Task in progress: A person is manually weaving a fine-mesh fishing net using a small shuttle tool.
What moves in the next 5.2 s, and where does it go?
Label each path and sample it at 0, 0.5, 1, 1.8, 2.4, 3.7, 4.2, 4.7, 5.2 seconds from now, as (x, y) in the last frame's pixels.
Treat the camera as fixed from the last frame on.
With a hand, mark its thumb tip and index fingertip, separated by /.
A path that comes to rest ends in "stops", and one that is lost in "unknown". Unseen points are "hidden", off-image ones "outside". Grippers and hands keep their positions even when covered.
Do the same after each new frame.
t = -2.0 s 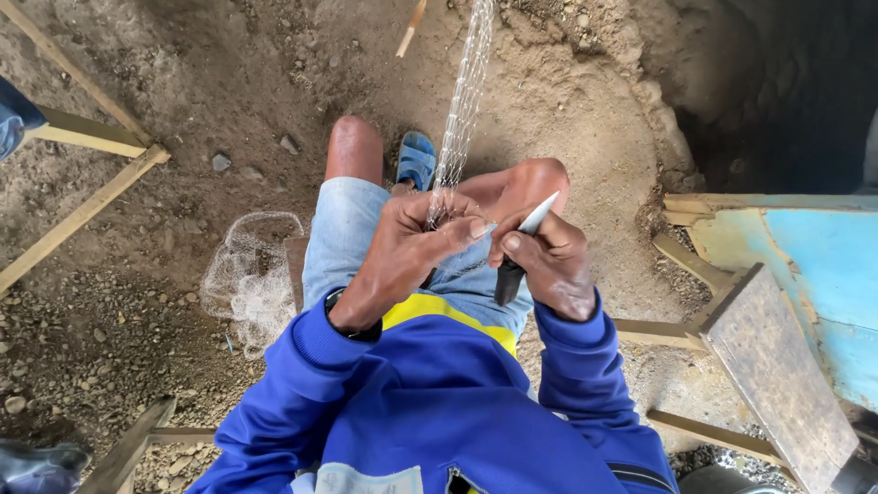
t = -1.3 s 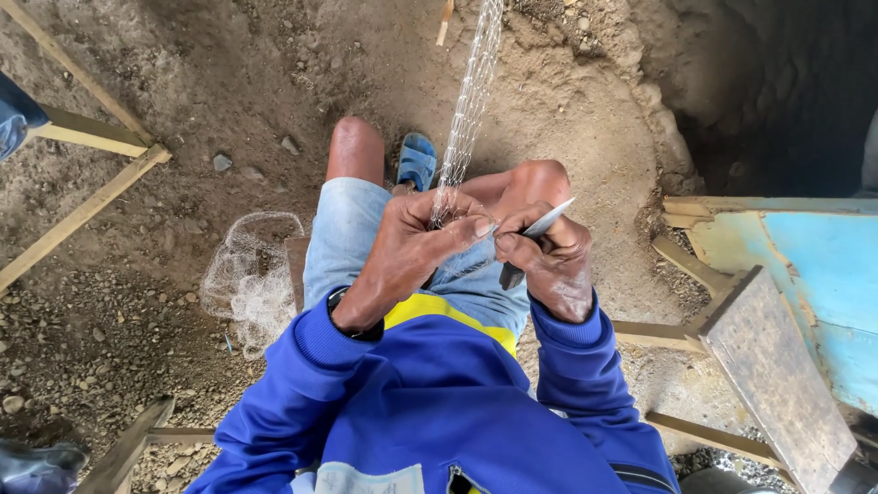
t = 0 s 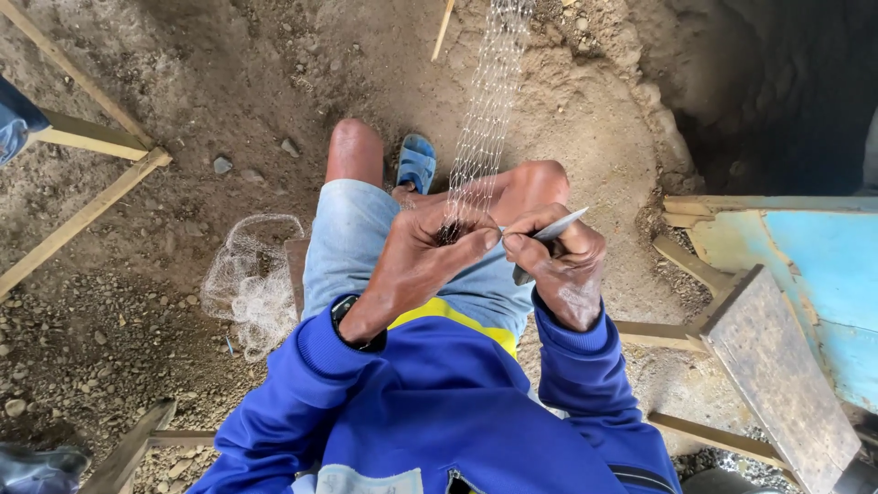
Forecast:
small knife with black handle: (542, 240) (529, 241) (516, 228) (512, 239) (513, 241) (528, 273) (528, 255) (544, 241) (514, 234)
left hand: (503, 230)/(502, 227) (483, 229)/(486, 227) (494, 228)/(497, 234) (498, 231)/(496, 238) (505, 235)/(500, 243) (494, 239)/(488, 241) (501, 230)/(492, 235) (492, 245)/(492, 239) (490, 236)/(487, 236)
right hand: (505, 235)/(510, 234) (511, 226)/(505, 218) (514, 236)/(507, 241) (510, 226)/(501, 253) (507, 231)/(497, 260) (538, 236)/(509, 274) (490, 248)/(500, 245) (500, 239)/(508, 240) (508, 244)/(495, 243)

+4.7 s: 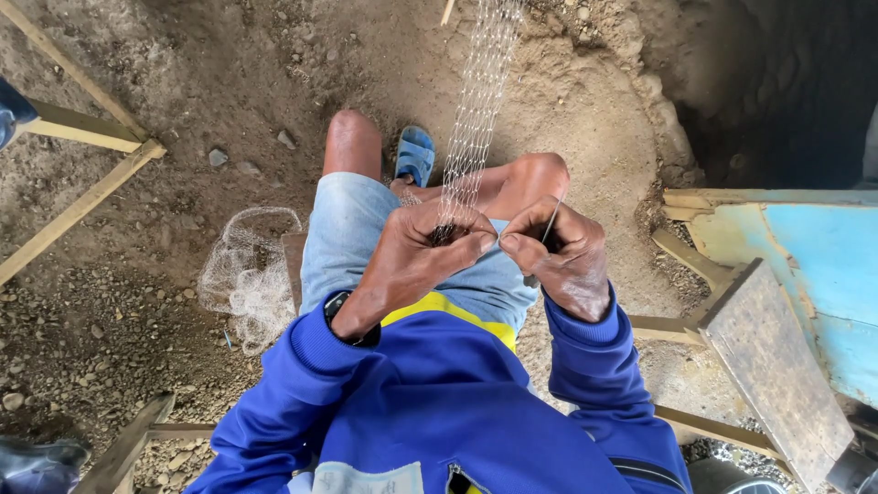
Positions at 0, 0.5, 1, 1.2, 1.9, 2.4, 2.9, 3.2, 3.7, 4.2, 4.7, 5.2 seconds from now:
small knife with black handle: (545, 237) (514, 230) (509, 241) (508, 245) (510, 251) (509, 253) (528, 240) (535, 240) (539, 239) (512, 235) (511, 255) (511, 259)
left hand: (493, 241)/(493, 236) (491, 232)/(488, 233) (497, 236)/(498, 238) (497, 240)/(498, 241) (510, 247)/(510, 248) (510, 247)/(510, 242) (498, 226)/(487, 235) (501, 225)/(489, 234) (493, 242)/(493, 237) (498, 241)/(500, 239) (509, 255)/(513, 250) (501, 247)/(504, 242)
right hand: (501, 235)/(509, 236) (509, 240)/(495, 239) (509, 234)/(488, 248) (508, 234)/(485, 251) (510, 236)/(487, 261) (476, 247)/(466, 250) (486, 249)/(500, 228) (491, 240)/(502, 240) (501, 242)/(507, 241) (511, 237)/(493, 253) (513, 231)/(486, 268) (509, 235)/(489, 273)

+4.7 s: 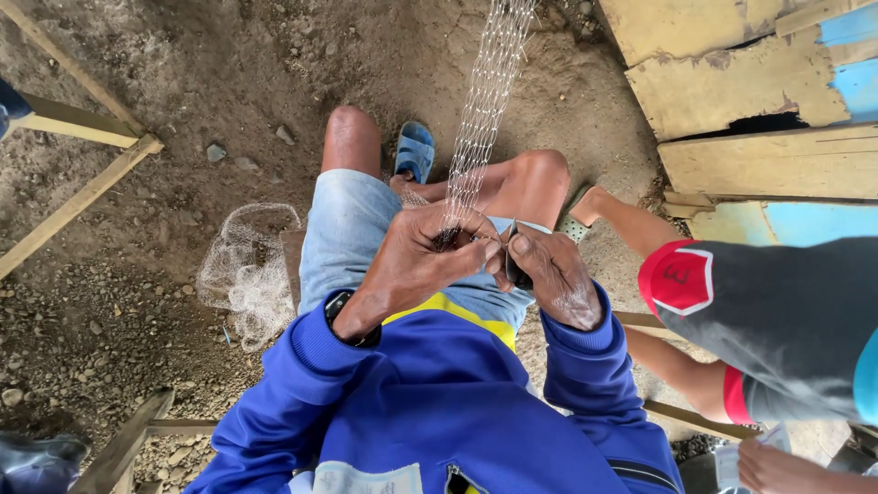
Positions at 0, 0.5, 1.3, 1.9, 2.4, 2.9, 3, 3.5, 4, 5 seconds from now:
small knife with black handle: (512, 255) (512, 259) (523, 259) (492, 245) (520, 242) (536, 237) (535, 237) (548, 238) (550, 239) (517, 223)
fine-mesh white fishing net: (476, 134) (479, 136) (456, 123) (463, 115) (472, 118) (454, 118) (502, 117) (486, 121) (483, 124) (469, 122)
left hand: (510, 256)/(514, 251) (502, 248)/(505, 242) (482, 210)/(483, 213) (490, 165)/(492, 172) (494, 205)/(492, 209) (482, 193)/(486, 181) (477, 184)/(489, 158) (501, 207)/(504, 191) (490, 214)/(489, 218) (505, 207)/(504, 212)
right hand: (514, 231)/(487, 268) (509, 235)/(490, 273) (517, 243)/(499, 247) (458, 247)/(472, 234) (493, 237)/(505, 211) (502, 236)/(505, 230) (497, 231)/(501, 228) (508, 225)/(515, 224) (510, 226)/(516, 223) (500, 233)/(501, 215)

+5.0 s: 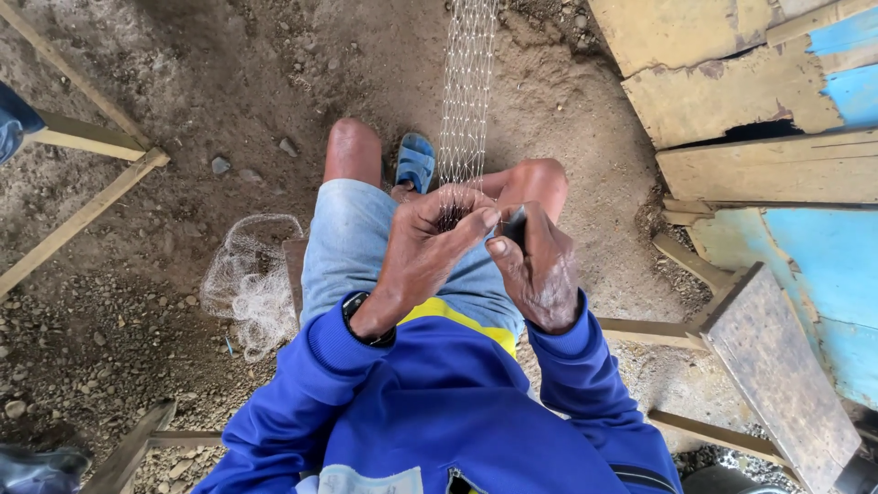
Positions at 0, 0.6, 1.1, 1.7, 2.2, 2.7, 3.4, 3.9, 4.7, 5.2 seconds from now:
small knife with black handle: (513, 228) (515, 228) (504, 250) (503, 261) (506, 264) (531, 244) (541, 243) (512, 234) (507, 247) (505, 259)
left hand: (500, 212)/(499, 217) (512, 225)/(510, 228) (500, 244)/(506, 238) (495, 251)/(495, 255) (500, 251)/(503, 255) (488, 224)/(487, 226) (490, 242)/(489, 243) (488, 232)/(486, 233) (495, 248)/(495, 246) (499, 257)/(499, 254)
right hand: (497, 238)/(498, 220) (514, 225)/(491, 246) (503, 232)/(485, 263) (505, 242)/(482, 267) (513, 248)/(487, 282) (497, 253)/(503, 228) (503, 238)/(507, 239) (500, 249)/(495, 242) (505, 241)/(485, 255) (442, 147)/(436, 163)

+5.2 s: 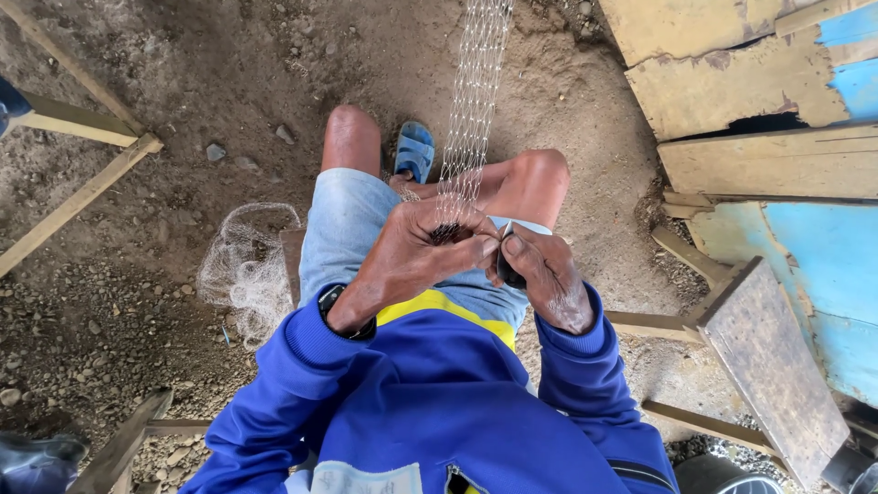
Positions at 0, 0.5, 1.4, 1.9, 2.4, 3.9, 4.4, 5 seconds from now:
small knife with black handle: (506, 252) (504, 255) (504, 256) (524, 282) (509, 241) (509, 257) (500, 267) (544, 240)
fine-mesh white fishing net: (468, 134) (464, 134) (466, 135) (449, 129) (447, 128) (475, 132) (460, 130) (463, 130)
left hand: (503, 251)/(503, 248) (498, 251)/(500, 252) (501, 248)/(503, 252) (484, 221)/(476, 232) (490, 216)/(493, 219) (508, 224)/(506, 244) (483, 216)/(488, 225) (488, 219)/(494, 222)
right hand: (443, 137)/(437, 153) (500, 238)/(478, 263) (499, 233)/(475, 262) (515, 264)/(491, 275) (481, 240)/(489, 224) (500, 228)/(503, 232) (509, 237)/(508, 233) (546, 212)/(544, 243)

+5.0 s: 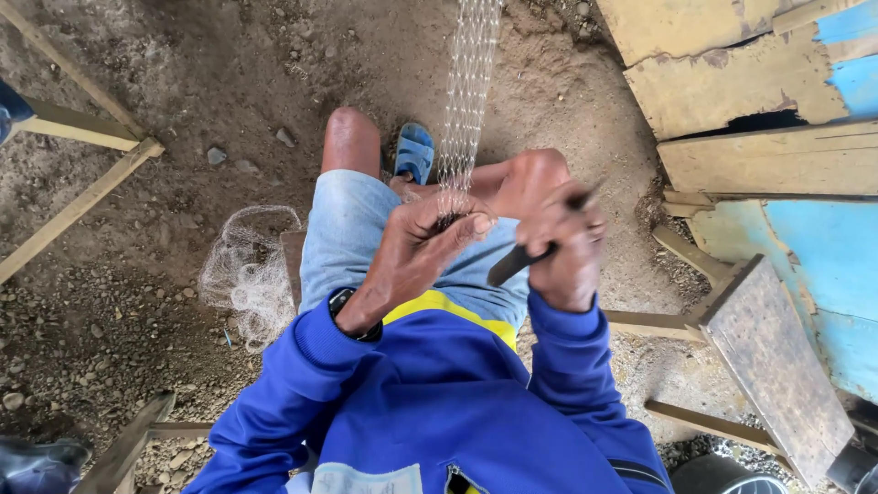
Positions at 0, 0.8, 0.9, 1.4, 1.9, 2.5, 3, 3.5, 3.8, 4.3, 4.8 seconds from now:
small knife with black handle: (543, 239) (516, 235) (519, 235) (542, 244) (548, 236) (527, 247) (492, 260) (526, 287) (547, 237) (542, 233) (534, 248)
fine-mesh white fishing net: (461, 130) (451, 121) (447, 121) (497, 121) (486, 122) (458, 124) (468, 129) (485, 132) (502, 139) (514, 148) (513, 152)
left hand: (486, 219)/(493, 221) (476, 198)/(486, 201) (475, 199)/(484, 199) (513, 245)/(517, 201) (487, 220)/(490, 231) (484, 225)/(490, 227) (505, 236)/(508, 238) (506, 229)/(510, 228) (529, 242)/(532, 241) (547, 248)/(547, 258) (553, 279)/(556, 269)
right hand: (545, 211)/(543, 243) (486, 228)/(490, 217) (492, 227)/(495, 217) (514, 224)/(523, 213) (525, 211)/(531, 205) (511, 239)/(502, 210) (501, 226)/(476, 231) (542, 263)/(511, 281) (548, 237)/(522, 235) (541, 237)/(519, 249) (538, 244)/(516, 262)

